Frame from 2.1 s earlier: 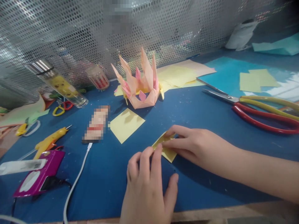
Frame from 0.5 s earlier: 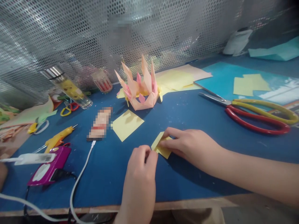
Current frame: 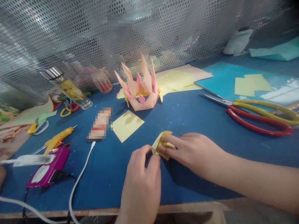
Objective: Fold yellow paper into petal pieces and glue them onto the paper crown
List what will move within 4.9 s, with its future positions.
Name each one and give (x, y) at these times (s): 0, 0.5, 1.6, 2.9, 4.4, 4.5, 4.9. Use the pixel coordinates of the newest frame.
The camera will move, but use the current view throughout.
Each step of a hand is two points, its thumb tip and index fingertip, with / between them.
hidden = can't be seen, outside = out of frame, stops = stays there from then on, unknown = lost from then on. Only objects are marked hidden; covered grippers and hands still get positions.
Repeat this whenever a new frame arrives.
left hand: (154, 162)/(159, 157) (158, 165)/(159, 148) (167, 165)/(158, 151) (174, 174)/(165, 150) (172, 175)/(163, 151) (171, 175)/(163, 151) (165, 170)/(159, 150)
right hand: (172, 148)/(163, 150) (174, 152)/(163, 150) (172, 145)/(170, 151) (166, 144)/(162, 148) unknown

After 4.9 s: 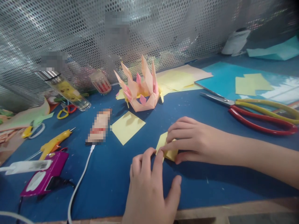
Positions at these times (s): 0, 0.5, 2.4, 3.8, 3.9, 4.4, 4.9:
right hand: (174, 159)/(164, 152) (176, 150)/(179, 144) (176, 158)/(169, 165) (181, 147)/(173, 153) (181, 150)/(175, 156) (183, 156)/(172, 159) (184, 155)/(177, 165)

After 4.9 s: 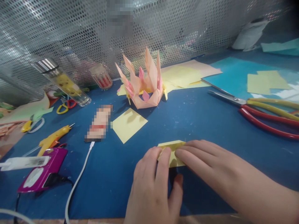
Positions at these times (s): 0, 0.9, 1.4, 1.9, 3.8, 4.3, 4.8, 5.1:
left hand: (171, 174)/(169, 151) (176, 177)/(167, 150) (173, 175)/(167, 151) (175, 177)/(169, 154) (191, 198)/(173, 155) (183, 194)/(169, 162) (183, 195)/(169, 162) (169, 194)/(163, 161)
right hand: (191, 159)/(182, 168) (185, 162)/(170, 161) (187, 160)/(171, 157) (188, 156)/(171, 154) (185, 151)/(188, 156) (183, 159)/(166, 149) (185, 153)/(188, 154) (185, 149)/(179, 146)

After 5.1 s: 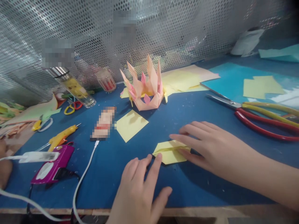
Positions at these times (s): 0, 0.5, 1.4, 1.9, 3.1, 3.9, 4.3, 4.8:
folded yellow paper piece: (172, 152) (171, 149) (169, 145) (169, 144) (168, 148) stops
left hand: (166, 186)/(162, 157) (159, 176)/(156, 150) (159, 140)/(159, 144) (159, 141)/(161, 140) (157, 141)/(162, 144) (155, 143)/(160, 145) (155, 145)/(157, 147) (155, 147)/(162, 146)

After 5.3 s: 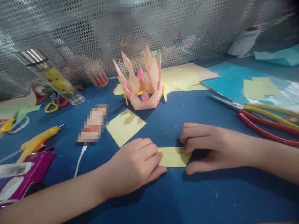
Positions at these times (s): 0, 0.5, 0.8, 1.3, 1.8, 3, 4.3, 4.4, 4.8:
folded yellow paper piece: (172, 157) (171, 156) (170, 154) (168, 154) (167, 154) (169, 152) (170, 153) (170, 153) (167, 151)
left hand: (167, 169)/(162, 163) (164, 166)/(161, 165) (165, 157)/(161, 161) (161, 154)/(158, 161) (163, 163)/(159, 165) (160, 157)/(165, 156) (153, 175)/(157, 172) (159, 174)/(159, 172) (160, 156)/(164, 149)
right hand: (189, 173)/(188, 159) (179, 164)/(182, 162) (181, 156)/(185, 164) (177, 159)/(180, 163) (173, 154)/(180, 160) (175, 149)/(189, 157) (186, 160)/(189, 163) (183, 164)/(185, 159) (179, 149)/(174, 153)

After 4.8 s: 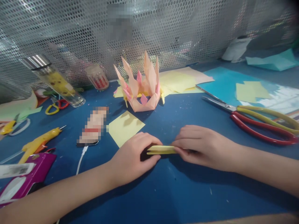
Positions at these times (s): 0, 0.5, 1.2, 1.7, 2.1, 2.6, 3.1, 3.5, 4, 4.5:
folded yellow paper piece: (164, 150) (165, 157) (170, 158) (171, 153) (173, 154) (177, 159) (174, 160) (174, 155) (176, 161) (177, 161)
left hand: (158, 155)/(162, 149) (160, 146)/(156, 146) (175, 161)/(169, 153) (171, 158)/(175, 152) (168, 160)/(179, 160) (170, 161)/(184, 161) (169, 164)/(181, 149) (173, 164)/(179, 143) (175, 169)/(181, 149) (173, 168)/(179, 148)
right hand: (176, 148)/(172, 152) (174, 162)/(188, 163) (173, 167)/(184, 168) (176, 155)/(181, 166) (177, 156)/(184, 160) (188, 163)/(174, 167) (196, 167)/(174, 163) (192, 162)/(174, 163) (192, 171)/(176, 171) (202, 173)/(174, 167)

